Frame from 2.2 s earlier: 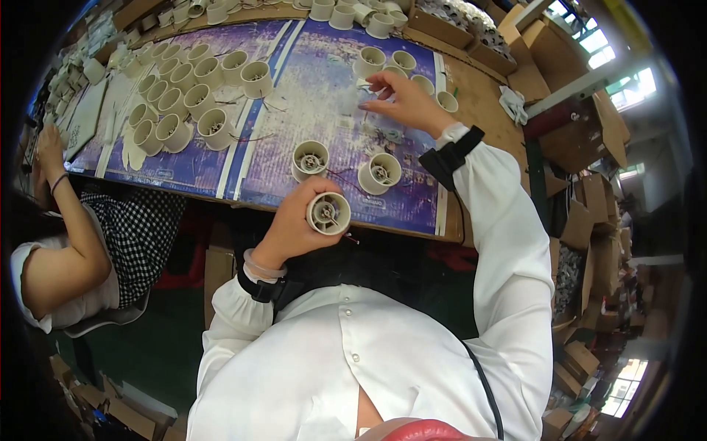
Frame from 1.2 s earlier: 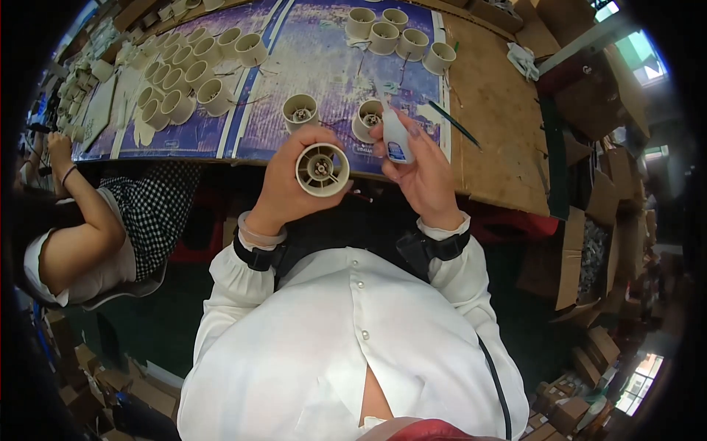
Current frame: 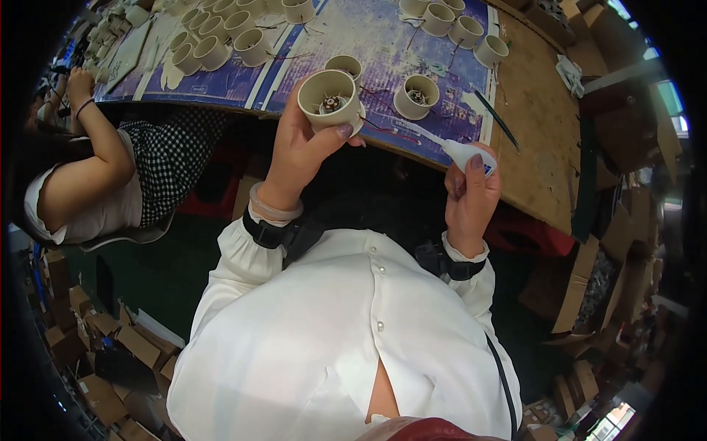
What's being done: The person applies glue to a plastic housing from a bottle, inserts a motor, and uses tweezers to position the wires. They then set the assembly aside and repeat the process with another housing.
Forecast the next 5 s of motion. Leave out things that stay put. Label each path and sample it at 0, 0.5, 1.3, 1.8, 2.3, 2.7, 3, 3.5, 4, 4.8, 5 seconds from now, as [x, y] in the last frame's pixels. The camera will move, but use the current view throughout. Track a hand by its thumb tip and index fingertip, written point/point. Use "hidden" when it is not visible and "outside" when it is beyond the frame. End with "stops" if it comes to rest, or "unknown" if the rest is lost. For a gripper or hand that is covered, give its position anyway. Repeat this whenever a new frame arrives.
cream cylindrical plastic housing with motor: [330, 103] [330, 104] [332, 108] [353, 123] [359, 126] [361, 128] [362, 131] hidden hidden hidden [369, 139]
small white glue bottle with long nozzle: [470, 158] [460, 158] [458, 159] [458, 161] [458, 163] [450, 165] [444, 163] [438, 157] [433, 156] [416, 155] [421, 156]
left hand: [341, 129]/[340, 79] [340, 134]/[339, 79] [346, 139]/[339, 78] [364, 157]/[357, 98] [366, 154]/[359, 99] [372, 158]/[363, 104] [373, 159]/[364, 105] unknown
right hand: [477, 155]/[464, 141] [465, 154]/[456, 143] [464, 156]/[455, 143] [468, 163]/[467, 140] [464, 169]/[475, 147] [462, 178]/[481, 155] [459, 181]/[481, 158] [467, 180]/[489, 158] [470, 182]/[490, 162] [473, 181]/[489, 168] [475, 180]/[491, 168]

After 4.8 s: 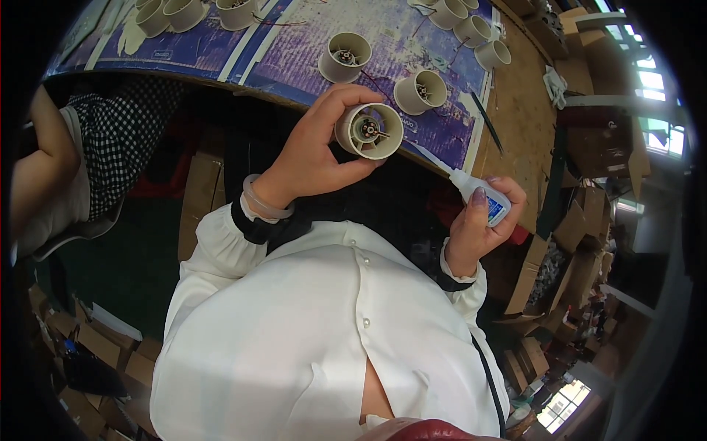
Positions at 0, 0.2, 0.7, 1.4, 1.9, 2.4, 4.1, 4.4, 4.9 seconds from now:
cream cylindrical plastic housing with motor: hidden [371, 134] [359, 126] [269, 37] [263, 38] stops
small white glue bottle with long nozzle: [482, 198] [483, 198] [500, 181] [512, 174] [491, 159] [394, 78] hidden hidden hidden
cream cylindrical plastic housing with motor: [346, 56] [346, 56] [346, 56] [346, 56] [345, 53] [340, 82] [351, 87] [344, 90] [344, 91]
right hand: [474, 192]/[492, 182] [475, 191]/[492, 181] [504, 179]/[507, 164] [513, 176]/[509, 157] [500, 158]/[493, 140] [432, 66]/[400, 49] [390, 140]/[391, 140] [369, 147]/[372, 146] [361, 149]/[368, 147]

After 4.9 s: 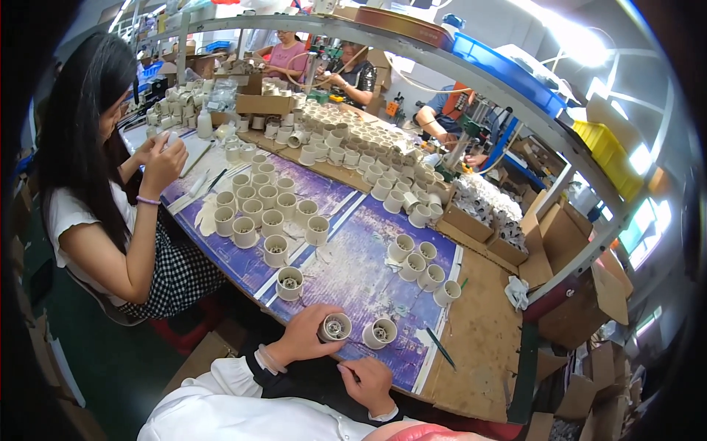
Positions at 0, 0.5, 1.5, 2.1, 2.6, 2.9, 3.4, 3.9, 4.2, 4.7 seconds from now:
cream cylindrical plastic housing with motor: [335, 327] [345, 325] [341, 320] [332, 314] [344, 324] [344, 325] [345, 326] [346, 324] [348, 325] [347, 330]
left hand: [341, 340]/[340, 311] [349, 338]/[349, 307] [347, 337]/[345, 300] [341, 338]/[338, 294] [353, 348]/[351, 306] unknown
right hand: [341, 367]/[346, 366] [351, 362]/[354, 362] [357, 369]/[359, 370] [365, 366]/[367, 362] [382, 371]/[384, 368] [382, 373]/[383, 370] [390, 368]/[392, 367] [365, 371]/[369, 365] [361, 370]/[366, 364] [365, 374]/[369, 375]

